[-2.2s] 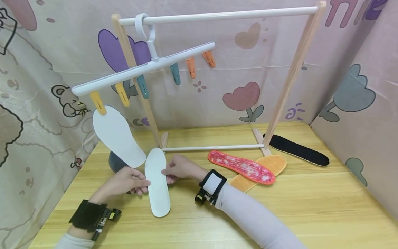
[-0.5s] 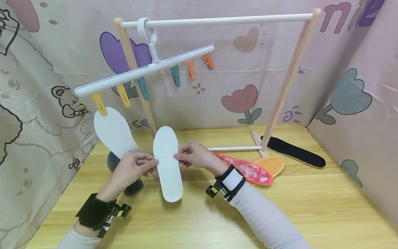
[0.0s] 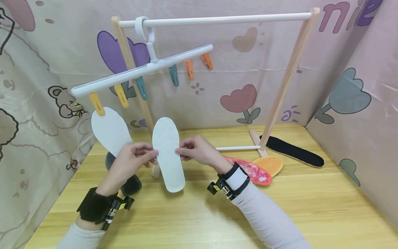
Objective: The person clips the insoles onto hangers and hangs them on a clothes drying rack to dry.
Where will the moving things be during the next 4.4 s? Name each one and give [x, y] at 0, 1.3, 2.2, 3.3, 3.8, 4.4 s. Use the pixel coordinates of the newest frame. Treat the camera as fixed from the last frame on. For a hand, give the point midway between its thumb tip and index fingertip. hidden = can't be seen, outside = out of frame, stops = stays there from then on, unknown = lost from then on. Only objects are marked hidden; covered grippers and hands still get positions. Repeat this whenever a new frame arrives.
white textured insole: [168, 155] [165, 153] [161, 155] [150, 150] [144, 148] [140, 147]
left hand: [159, 154] [155, 152] [149, 148] [137, 141] [131, 138] [126, 135]
right hand: [178, 155] [175, 155] [171, 157] [150, 125] [135, 111] [123, 95]

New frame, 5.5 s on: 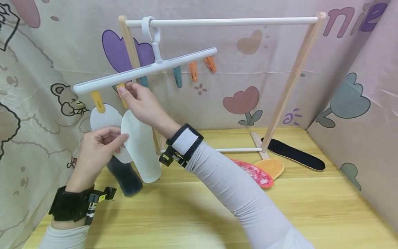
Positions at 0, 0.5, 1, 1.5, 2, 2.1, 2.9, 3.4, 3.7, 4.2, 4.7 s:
white textured insole: [141, 147] [141, 145] [142, 145] [142, 145] [140, 144] [140, 144] [140, 142] [140, 141] stops
right hand: [120, 87] [120, 88] [121, 88] [122, 89] [122, 89] [122, 89] [122, 90] [123, 90] [122, 90] [125, 92] [129, 99]

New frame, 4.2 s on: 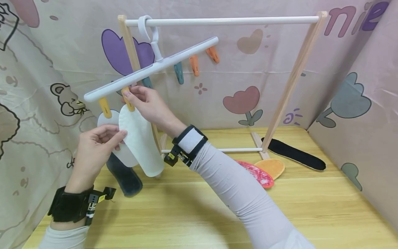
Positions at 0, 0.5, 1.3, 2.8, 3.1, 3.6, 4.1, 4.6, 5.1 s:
white textured insole: [141, 140] [141, 138] [142, 134] [143, 129] stops
left hand: [125, 131] [125, 132] [120, 137] [109, 150] [107, 152] [105, 154] [104, 158] [105, 161] [105, 164]
right hand: [124, 92] [129, 98] [140, 107] [153, 133] [153, 143] [156, 163] [149, 171] [141, 170] [139, 171]

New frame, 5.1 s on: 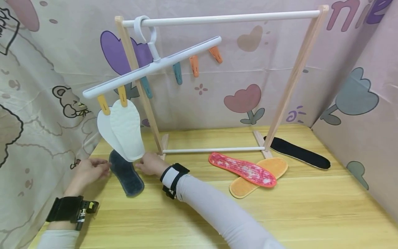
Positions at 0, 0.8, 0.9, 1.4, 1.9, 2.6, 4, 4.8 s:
left hand: [107, 165] [110, 168] [110, 168] [110, 169] [109, 169] [111, 168] [111, 170] [108, 174]
right hand: [140, 171] [133, 174] [132, 175] [130, 176] [129, 175] [129, 172] [122, 173] [126, 173]

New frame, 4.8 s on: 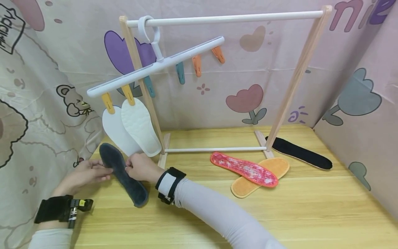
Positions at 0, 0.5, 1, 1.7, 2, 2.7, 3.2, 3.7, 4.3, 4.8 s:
dark gray fuzzy insole: [123, 174] [121, 175] [119, 174] [122, 168] [125, 164] [133, 153] [146, 146] [156, 141] [165, 137] [165, 136]
left hand: [110, 173] [106, 176] [103, 175] [103, 168] [104, 166] [116, 151] [130, 143] [142, 136] [153, 131] [154, 130]
right hand: [129, 172] [126, 172] [124, 170] [128, 166] [133, 162] [145, 156] [157, 149] [167, 144] [176, 140] [177, 131]

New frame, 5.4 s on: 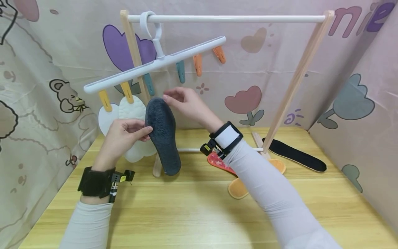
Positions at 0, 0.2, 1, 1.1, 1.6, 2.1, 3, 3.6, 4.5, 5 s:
dark gray fuzzy insole: [163, 136] [162, 135] [161, 134] [161, 135] [162, 135] [164, 134] [164, 131] [165, 129] [164, 128] [164, 125]
white hanger with colored clips: [159, 64] [159, 64] [159, 64] [159, 64] [163, 63] [167, 62] stops
right hand: [165, 95] [159, 86] [145, 76] [145, 76] [148, 77] [151, 76] [152, 77] [153, 77] [153, 79] [158, 82]

